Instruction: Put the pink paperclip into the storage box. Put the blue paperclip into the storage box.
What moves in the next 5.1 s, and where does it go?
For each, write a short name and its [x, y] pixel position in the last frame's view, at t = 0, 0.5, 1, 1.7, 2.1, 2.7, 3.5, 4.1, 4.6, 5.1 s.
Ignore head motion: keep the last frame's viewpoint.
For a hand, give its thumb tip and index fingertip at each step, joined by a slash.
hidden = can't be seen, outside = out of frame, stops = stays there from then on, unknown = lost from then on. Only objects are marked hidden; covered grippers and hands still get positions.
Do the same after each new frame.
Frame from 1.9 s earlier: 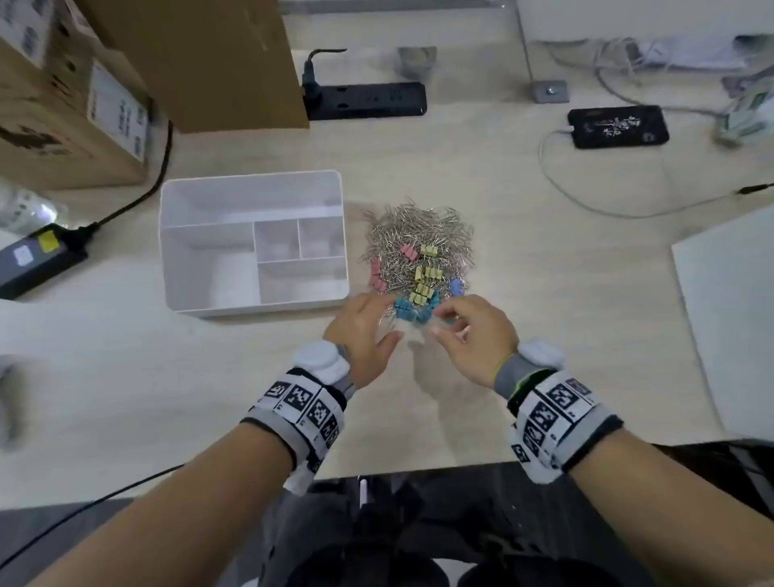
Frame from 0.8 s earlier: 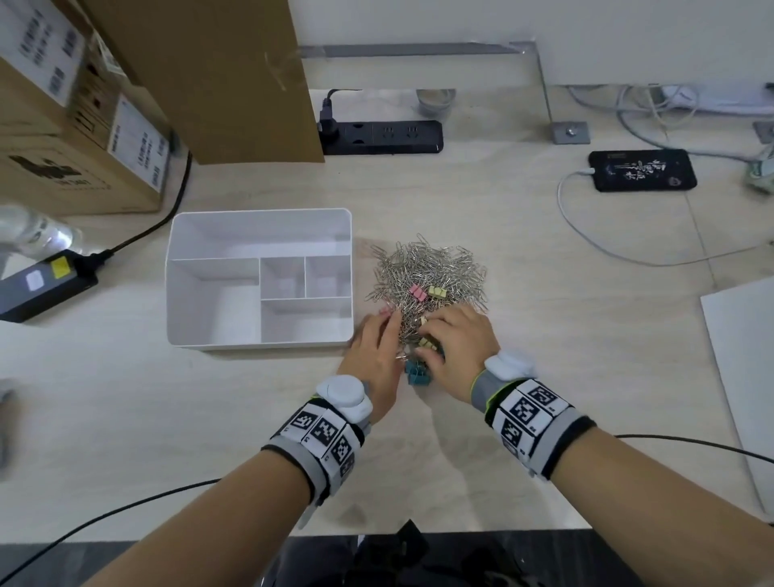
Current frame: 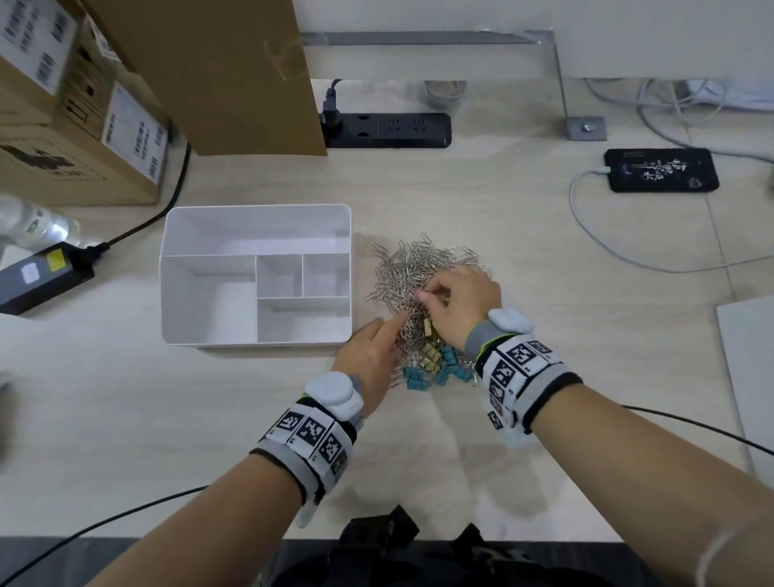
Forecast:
pink binder clips: [418, 294] [426, 316] [387, 361] [407, 344] [417, 341] [323, 317] [272, 282] [286, 284] stops
left hand: [389, 354]/[401, 314] [376, 350]/[387, 336] [378, 343]/[382, 325] [411, 359]/[402, 347] [395, 360]/[393, 352] [303, 326]/[299, 316] [264, 318]/[262, 291] [293, 320]/[292, 295] [402, 389]/[403, 366] [427, 385]/[422, 364]
right hand: [418, 292]/[427, 300] [430, 302]/[439, 307] [400, 340]/[400, 338] [409, 321]/[408, 333] [421, 319]/[420, 317] [328, 296]/[322, 312] [268, 285]/[256, 278] [392, 260]/[384, 250] [491, 325]/[490, 321] [458, 360]/[459, 347]

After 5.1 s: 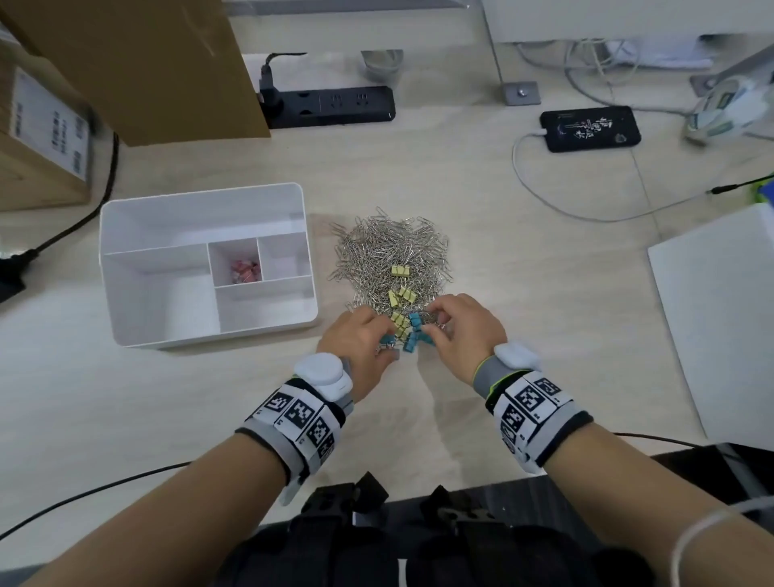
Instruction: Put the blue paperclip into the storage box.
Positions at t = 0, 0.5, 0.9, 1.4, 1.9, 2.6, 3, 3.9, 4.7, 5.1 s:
teal binder clips: [409, 336] [410, 338] [407, 339] [371, 351] [334, 365] [357, 350] [353, 360] [357, 353] [362, 363] [375, 359]
left hand: [398, 353]/[391, 334] [388, 355]/[390, 351] [369, 339]/[372, 345] [362, 308]/[390, 327] [346, 322]/[342, 345] [355, 298]/[384, 323] [363, 329]/[367, 328] [346, 303]/[377, 329] [372, 331]/[380, 341] [380, 311]/[395, 340]
right hand: [425, 325]/[425, 312] [434, 331]/[432, 314] [441, 318]/[439, 308] [367, 353]/[364, 331] [385, 346]/[369, 323] [364, 332]/[368, 327] [424, 310]/[417, 305] [412, 317]/[408, 319] [409, 343]/[419, 342] [389, 350]/[389, 346]

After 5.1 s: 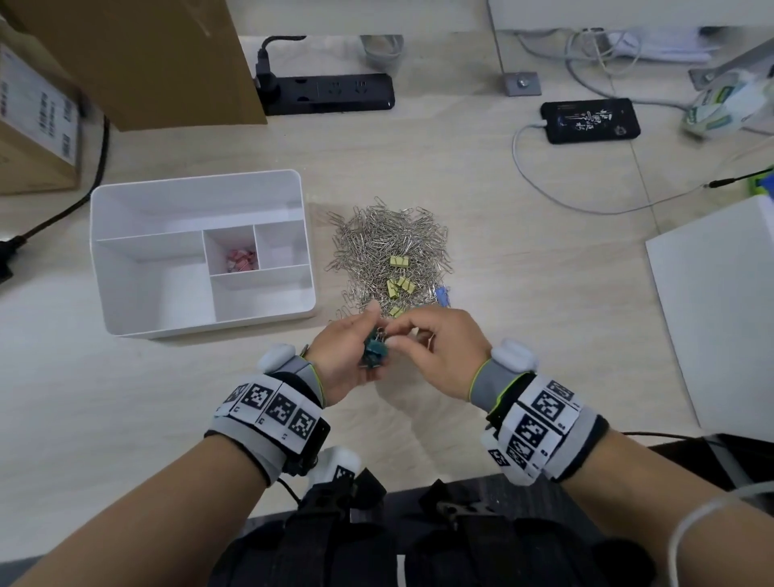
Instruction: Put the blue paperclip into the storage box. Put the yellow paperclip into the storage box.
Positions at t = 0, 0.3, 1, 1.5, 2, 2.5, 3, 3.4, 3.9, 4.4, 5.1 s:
teal binder clips: [374, 349] [362, 342] [363, 336] [302, 318] [236, 227] [302, 245] [300, 251] [295, 253] [289, 257] stops
left hand: [379, 301]/[394, 331] [362, 293]/[376, 326] [372, 306]/[379, 310] [317, 289]/[319, 297] [271, 225]/[255, 230] [303, 246]/[302, 233] [278, 251]/[298, 237] [315, 240]/[321, 240] [390, 327]/[394, 315] [402, 337]/[401, 329] [361, 312]/[379, 308]
right hand: [389, 340]/[389, 336] [453, 297]/[451, 295] [422, 309]/[418, 300] [317, 313]/[311, 300] [314, 299]/[314, 294] [345, 307]/[346, 302] [359, 304]/[360, 302] [394, 282]/[395, 281] [452, 288]/[450, 285] [441, 288]/[439, 284] [399, 302]/[405, 307]

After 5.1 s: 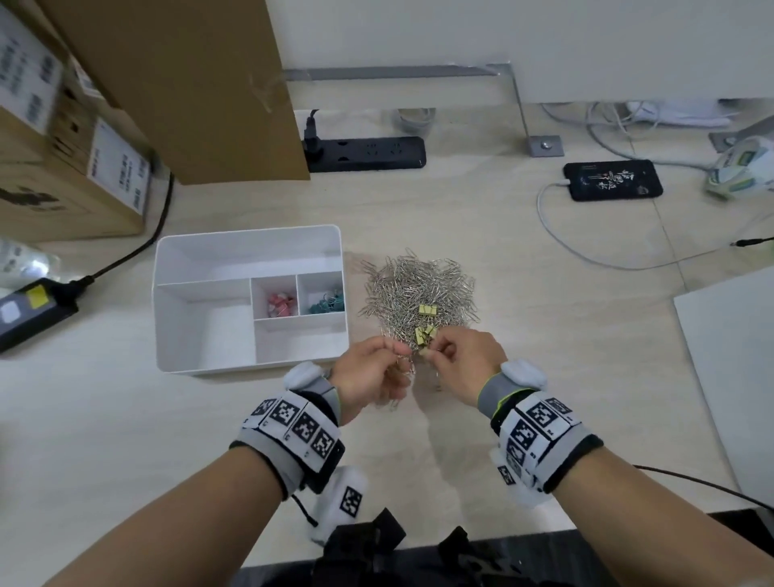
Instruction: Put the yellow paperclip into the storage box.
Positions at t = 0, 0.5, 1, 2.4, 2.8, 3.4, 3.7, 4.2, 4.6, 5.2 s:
yellow binder clips: [424, 332] [427, 328] [410, 346] [390, 363] [397, 360] [357, 329] [290, 273] [292, 215] [317, 240] [319, 264]
left hand: [390, 360]/[408, 357] [402, 333]/[404, 352] [394, 326]/[406, 347] [379, 307]/[406, 339] [387, 305]/[420, 337] [365, 291]/[374, 310] [299, 241]/[299, 251] [309, 211]/[304, 223] [328, 240]/[315, 254] [304, 227]/[315, 236]
right hand: [427, 351]/[433, 357] [435, 321]/[434, 322] [433, 325]/[439, 330] [434, 328]/[434, 334] [411, 348]/[413, 351] [408, 304]/[403, 300] [339, 319]/[332, 292] [329, 319]/[327, 309] [332, 323]/[330, 308] [339, 335]/[329, 305]

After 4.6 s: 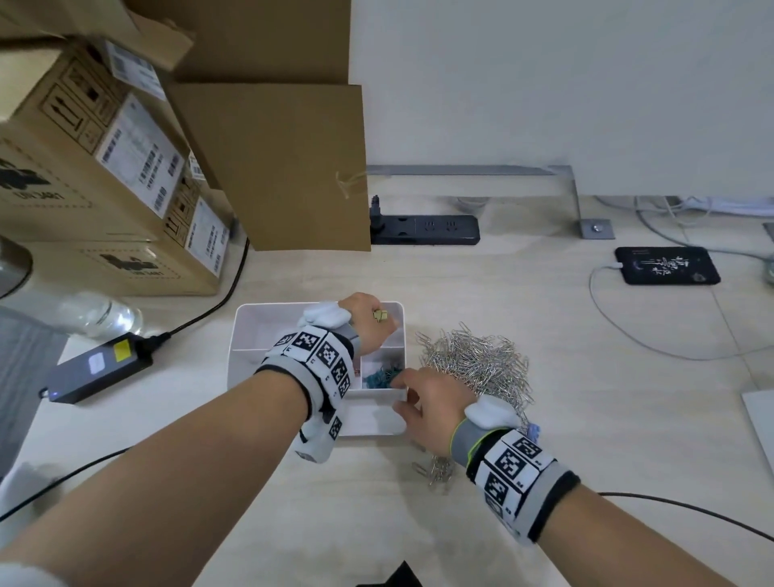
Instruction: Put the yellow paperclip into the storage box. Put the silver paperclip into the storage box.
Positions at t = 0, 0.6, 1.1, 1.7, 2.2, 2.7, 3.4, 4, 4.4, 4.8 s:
yellow binder clips: [380, 315] [378, 338] stops
blue binder clip: [532, 432] [532, 432] [532, 432] [532, 432] [538, 425] [448, 437] [378, 421] [367, 428] stops
pile of silver paperclips: [478, 367] [478, 367] [478, 367] [478, 367] [478, 367] [478, 367] [478, 367] [478, 367] [478, 367] [474, 391]
left hand: [392, 317]/[377, 329] [371, 305]/[379, 312] [328, 293]/[345, 296] [454, 471]/[458, 457] [453, 494]/[452, 464] [453, 458]/[456, 419] [377, 412]/[364, 428] [431, 492]/[443, 438] [452, 468]/[456, 419] [456, 467]/[460, 377]
right hand: [394, 401]/[390, 384] [399, 414]/[390, 382] [430, 394]/[420, 364] [557, 435]/[561, 422] [527, 427]/[536, 425] [450, 428]/[452, 438] [462, 435]/[467, 440] [526, 444]/[536, 434] [499, 412]/[507, 400] [472, 426]/[479, 367]

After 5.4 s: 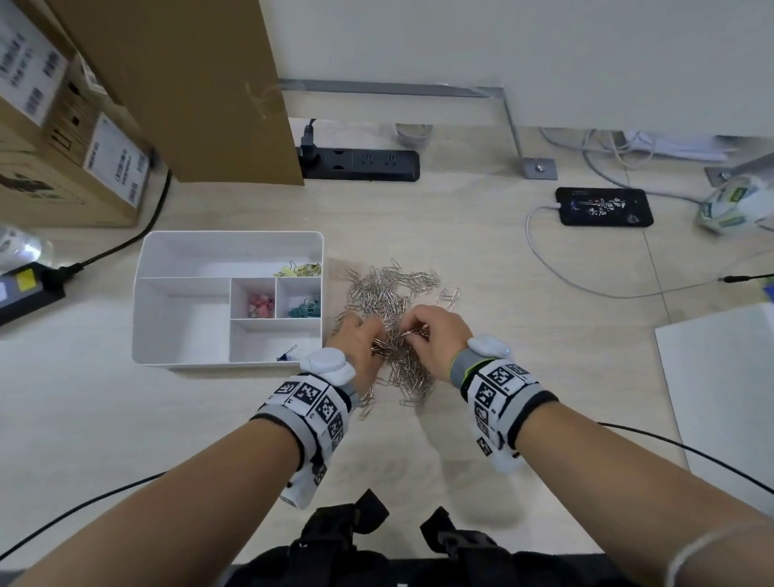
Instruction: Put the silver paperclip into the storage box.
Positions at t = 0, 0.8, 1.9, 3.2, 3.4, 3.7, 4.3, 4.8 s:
white divided storage box: [229, 298] [229, 298] [229, 298] [229, 298] [229, 298] [229, 298] [231, 299] [249, 309]
pink binder clips: [260, 306] [260, 306] [260, 306] [260, 306] [260, 306] [260, 306] [260, 306] [276, 310]
blue binder clip: [284, 356] [284, 356] [284, 356] [284, 356] [284, 356] [284, 356] [284, 356] [307, 356]
handful of silver paperclips: [393, 343] [388, 344] [258, 312] [197, 332] [197, 332] [197, 332] [197, 332] [221, 344]
pile of silver paperclips: [393, 324] [366, 325] [366, 325] [366, 325] [366, 325] [366, 325] [376, 333] [383, 330]
left hand: [379, 360]/[382, 338] [385, 354]/[382, 345] [276, 323]/[269, 313] [143, 334]/[135, 317] [148, 328]/[129, 302] [242, 344]/[238, 318] [194, 321]/[176, 290] [149, 338]/[147, 312]
right hand: [410, 336]/[402, 330] [399, 350]/[397, 324] [377, 312]/[376, 306] [197, 320]/[194, 313] [239, 308]/[232, 306] [348, 329]/[351, 317] [369, 383]/[393, 327] [390, 364]/[387, 340]

